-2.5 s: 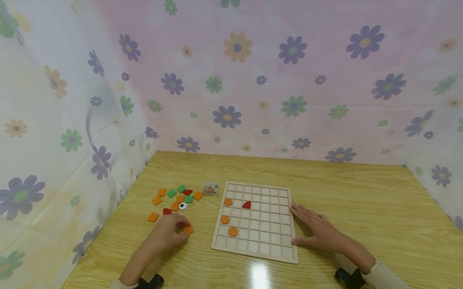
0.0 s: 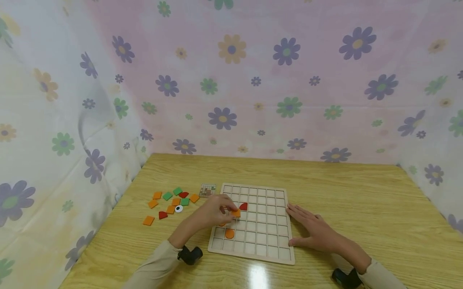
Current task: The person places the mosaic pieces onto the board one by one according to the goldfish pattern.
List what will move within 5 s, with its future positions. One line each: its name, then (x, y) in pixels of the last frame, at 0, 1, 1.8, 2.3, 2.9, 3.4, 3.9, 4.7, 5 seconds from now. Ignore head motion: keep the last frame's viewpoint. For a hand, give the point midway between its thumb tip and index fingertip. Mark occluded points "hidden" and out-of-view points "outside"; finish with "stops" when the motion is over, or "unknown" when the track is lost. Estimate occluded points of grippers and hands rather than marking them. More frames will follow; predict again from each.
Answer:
left hand: (241, 216) (249, 218) (240, 214) (223, 214) (198, 209) (186, 209) (185, 212) (189, 215) (191, 213)

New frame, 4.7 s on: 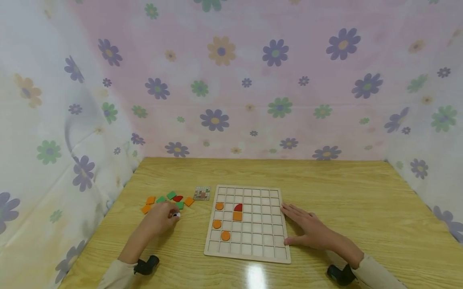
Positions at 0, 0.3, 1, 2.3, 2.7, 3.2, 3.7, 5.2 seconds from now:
round white eye tile: (176, 214) (178, 214) (195, 213) (230, 221) (236, 223) stops
left hand: (184, 218) (186, 216) (203, 215) (239, 224) (245, 226) (246, 229) (245, 229) (213, 220)

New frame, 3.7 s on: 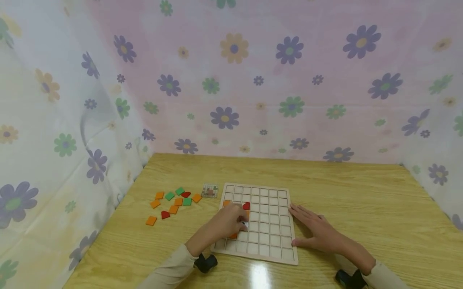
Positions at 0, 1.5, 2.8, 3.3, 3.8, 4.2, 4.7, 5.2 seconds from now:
red quarter-circle tile: (165, 214) (165, 214) (165, 214) (165, 217) (173, 219) (177, 220) (179, 220) (183, 221)
left hand: (253, 228) (221, 218) (169, 218) (167, 219) (177, 223) (181, 223) (185, 223) (190, 224)

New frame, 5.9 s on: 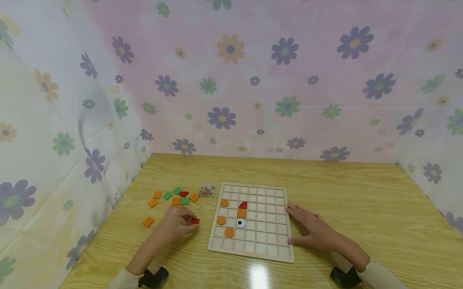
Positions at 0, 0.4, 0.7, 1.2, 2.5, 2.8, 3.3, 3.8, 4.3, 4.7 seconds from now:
red quarter-circle tile: (195, 221) (205, 222) (214, 225) (230, 229) (241, 231) stops
left hand: (202, 225) (213, 226) (222, 229) (238, 233) (250, 238) (251, 239) (247, 235) (228, 226) (209, 220) (196, 212)

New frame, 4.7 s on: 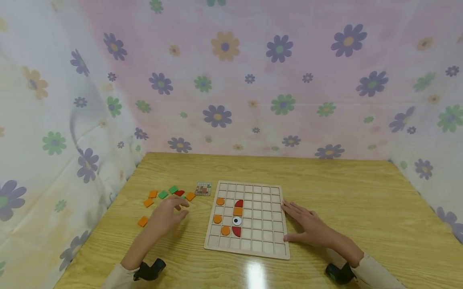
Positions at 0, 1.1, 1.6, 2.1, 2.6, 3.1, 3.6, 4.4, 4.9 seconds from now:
orange square tile: (143, 221) (143, 221) (146, 221) (149, 219) (153, 219) (156, 218) (161, 215) (196, 222) (205, 224)
left hand: (192, 211) (152, 223) (153, 224) (156, 222) (160, 222) (163, 222) (169, 219) (204, 225) (215, 227)

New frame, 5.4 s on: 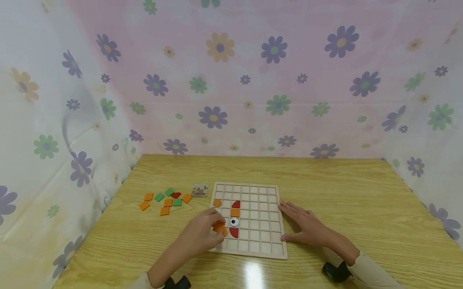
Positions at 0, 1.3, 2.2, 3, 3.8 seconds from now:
orange square tile: (218, 227) (244, 233) stops
left hand: (228, 231) (250, 238) (254, 237) (212, 215) (175, 211)

